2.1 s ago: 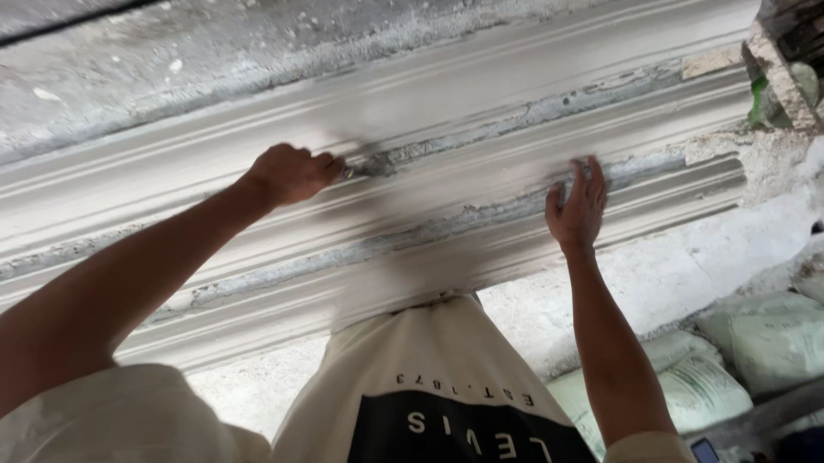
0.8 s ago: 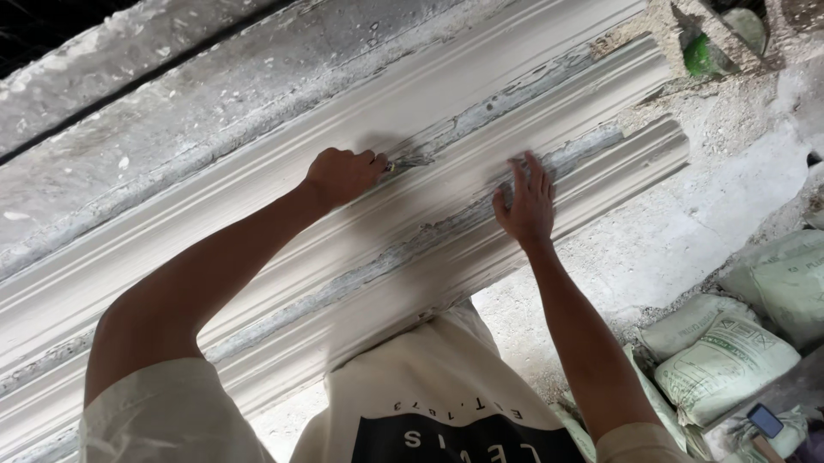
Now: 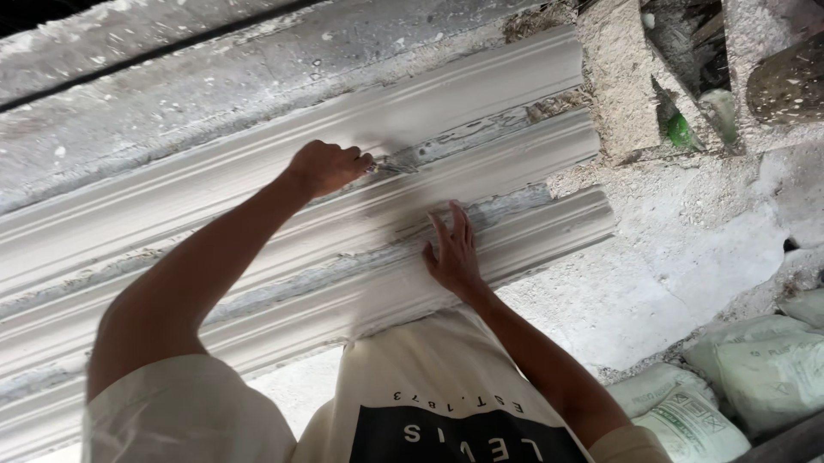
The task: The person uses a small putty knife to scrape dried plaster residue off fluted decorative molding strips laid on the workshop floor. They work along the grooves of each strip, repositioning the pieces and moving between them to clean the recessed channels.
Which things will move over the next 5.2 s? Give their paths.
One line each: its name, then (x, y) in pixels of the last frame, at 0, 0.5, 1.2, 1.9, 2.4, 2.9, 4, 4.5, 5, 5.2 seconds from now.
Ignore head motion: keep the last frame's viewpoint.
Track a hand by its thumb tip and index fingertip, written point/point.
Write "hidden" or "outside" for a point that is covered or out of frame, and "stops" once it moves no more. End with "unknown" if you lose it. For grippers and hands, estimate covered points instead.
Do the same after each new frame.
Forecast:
small putty knife: (377, 165) (407, 154) (435, 140) (451, 145) (500, 127) (543, 113) (251, 362) outside outside outside
left hand: (362, 175)/(365, 163) (389, 164)/(391, 150) (419, 147)/(423, 136) (428, 151)/(439, 138) (488, 129)/(492, 120) (521, 112)/(518, 112) (272, 383)/(247, 365) outside outside outside
right hand: (429, 239)/(436, 210) (554, 181)/(570, 153) (549, 188)/(570, 160) (550, 188)/(570, 161) (548, 189)/(570, 161) (546, 189)/(569, 161) (350, 269)/(338, 247) (171, 415)/(147, 416) (29, 450)/(4, 455) outside

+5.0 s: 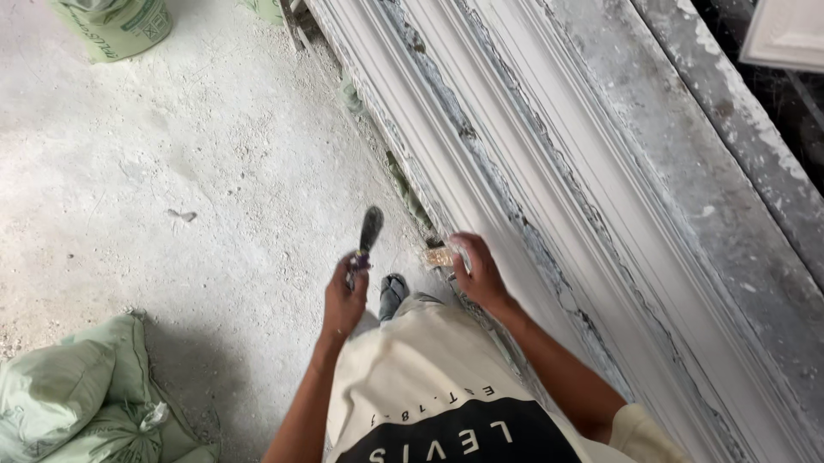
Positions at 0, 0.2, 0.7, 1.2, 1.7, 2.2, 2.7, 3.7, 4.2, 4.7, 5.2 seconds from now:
small putty knife: (366, 244) (360, 181) (418, 94) (426, 95) (420, 94) (395, 55) (397, 45) (392, 49) (395, 48) (416, 94) (440, 120)
left hand: (363, 273)/(358, 254) (361, 214)/(353, 188) (426, 119)/(411, 88) (438, 124)/(420, 106) (428, 107)/(407, 92) (407, 85)/(390, 76) (405, 51)/(391, 36) (374, 56)/(380, 51) (376, 48)/(394, 51) (385, 95)/(405, 99) (415, 114)/(432, 123)
right hand: (455, 256)/(453, 240) (473, 191)/(472, 176) (473, 131)/(473, 122) (481, 111)/(494, 94) (474, 115)/(484, 98) (474, 113)/(484, 95) (475, 121)/(487, 101) (475, 125)/(486, 106) (473, 169)/(486, 153) (467, 273)/(508, 293) (463, 261)/(505, 288)

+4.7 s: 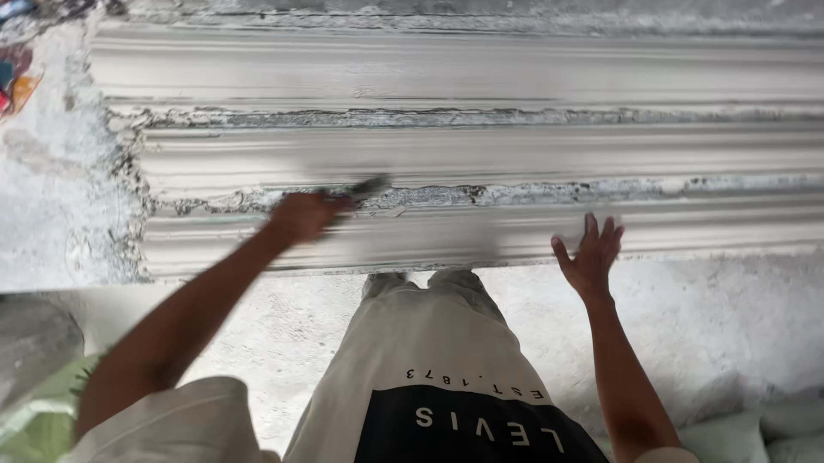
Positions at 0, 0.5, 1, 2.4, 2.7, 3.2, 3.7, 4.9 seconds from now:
small putty knife: (355, 193) (408, 194) (542, 189) (608, 181) (652, 185) (572, 191) (696, 185) (738, 202)
left hand: (343, 226)/(354, 205) (392, 218)/(405, 203) (534, 208)/(538, 199) (588, 195)/(595, 190) (629, 202)/(634, 196) (556, 210)/(562, 201) (679, 201)/(686, 191) (722, 220)/(722, 211)
right hand: (553, 242)/(592, 215) (547, 244)/(590, 219) (539, 242)/(585, 217) (671, 236)/(720, 212) (668, 237)/(720, 213) (660, 240)/(711, 220) (730, 242)/(738, 220) (770, 249)/(816, 227)

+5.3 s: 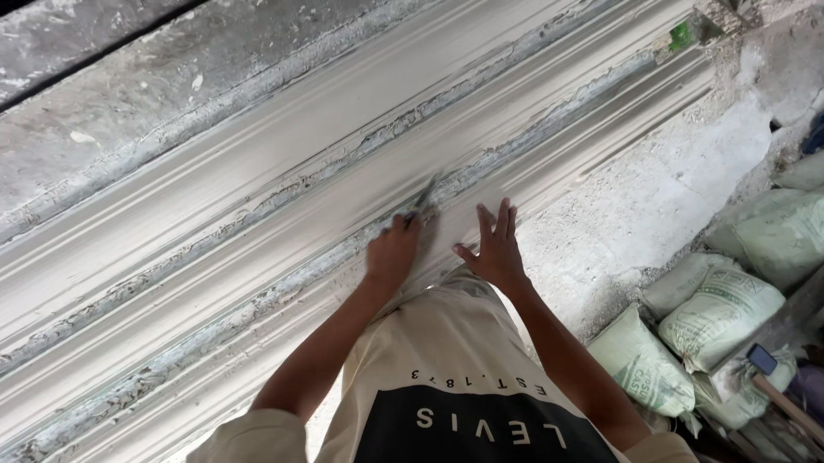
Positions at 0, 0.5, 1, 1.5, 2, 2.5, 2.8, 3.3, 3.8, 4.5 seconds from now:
small putty knife: (418, 206) (451, 179) (414, 199) (462, 183) (439, 179) (439, 184) (437, 184) (436, 189) (453, 179) (422, 180)
left hand: (408, 236)/(413, 219) (445, 205)/(448, 190) (415, 223)/(416, 212) (460, 213)/(459, 189) (435, 203)/(426, 184) (436, 210)/(422, 188) (435, 210)/(419, 189) (436, 210)/(421, 191) (450, 204)/(443, 185) (424, 205)/(424, 192)
right hand: (454, 250)/(482, 205) (528, 184)/(528, 163) (579, 103)/(588, 76) (585, 107)/(586, 82) (590, 107)/(585, 88) (592, 112)/(586, 91) (592, 112)/(586, 93) (593, 113)/(591, 98) (636, 71)/(644, 48) (619, 78)/(620, 61)

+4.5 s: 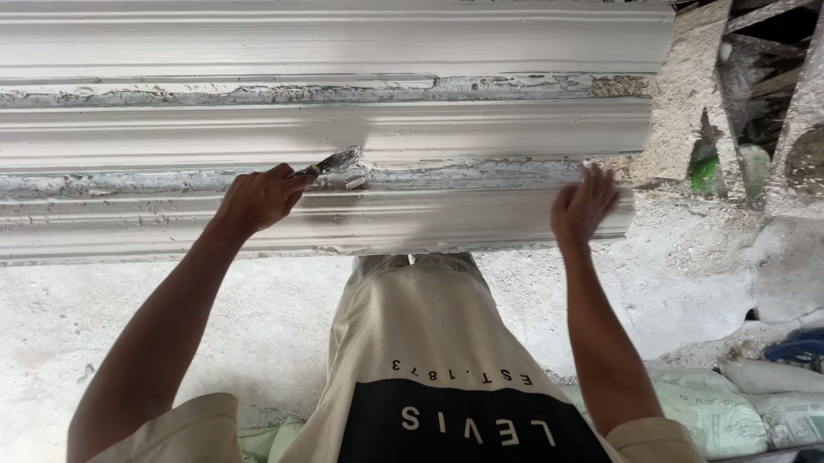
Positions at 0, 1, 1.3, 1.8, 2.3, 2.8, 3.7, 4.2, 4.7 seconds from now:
small putty knife: (322, 166) (416, 168) (397, 171) (428, 171) (461, 168) (501, 165) (525, 164) (571, 165) (587, 162)
left hand: (309, 190)/(318, 178) (400, 185)/(406, 176) (386, 195)/(398, 182) (412, 197)/(421, 187) (455, 191)/(463, 178) (480, 186)/(485, 178) (523, 186)/(529, 175) (553, 186)/(554, 182) (585, 188)/(583, 183)
right hand: (574, 180)/(585, 164) (564, 189)/(573, 173) (563, 191)/(571, 176) (558, 193)/(565, 174) (591, 186)/(614, 162) (589, 171)/(627, 147) (593, 168)/(628, 142) (595, 172)/(619, 149) (599, 171)/(623, 147)

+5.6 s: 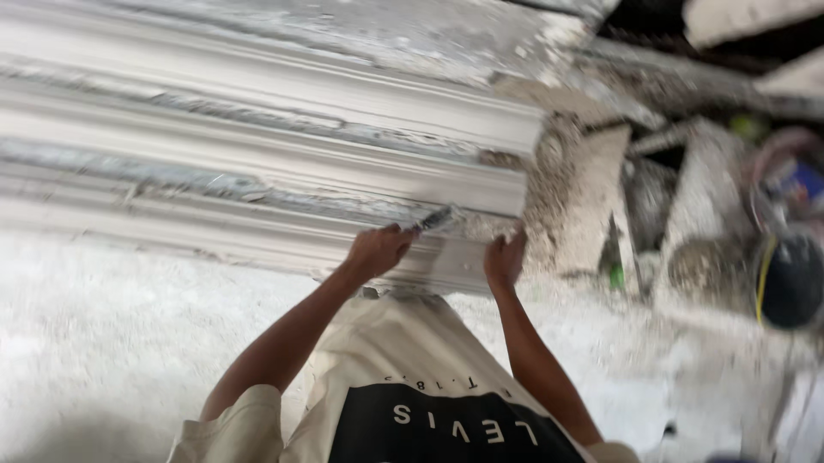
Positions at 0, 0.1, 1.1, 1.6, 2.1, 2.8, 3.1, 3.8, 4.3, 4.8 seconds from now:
small putty knife: (424, 224) (389, 229) (8, 334) outside outside outside outside outside outside outside
left hand: (407, 240)/(414, 233) (379, 252)/(384, 233) (32, 349)/(12, 341) outside outside outside outside outside outside outside
right hand: (502, 236)/(521, 222) (504, 237)/(522, 218) (85, 250)/(86, 243) outside outside outside outside outside outside outside

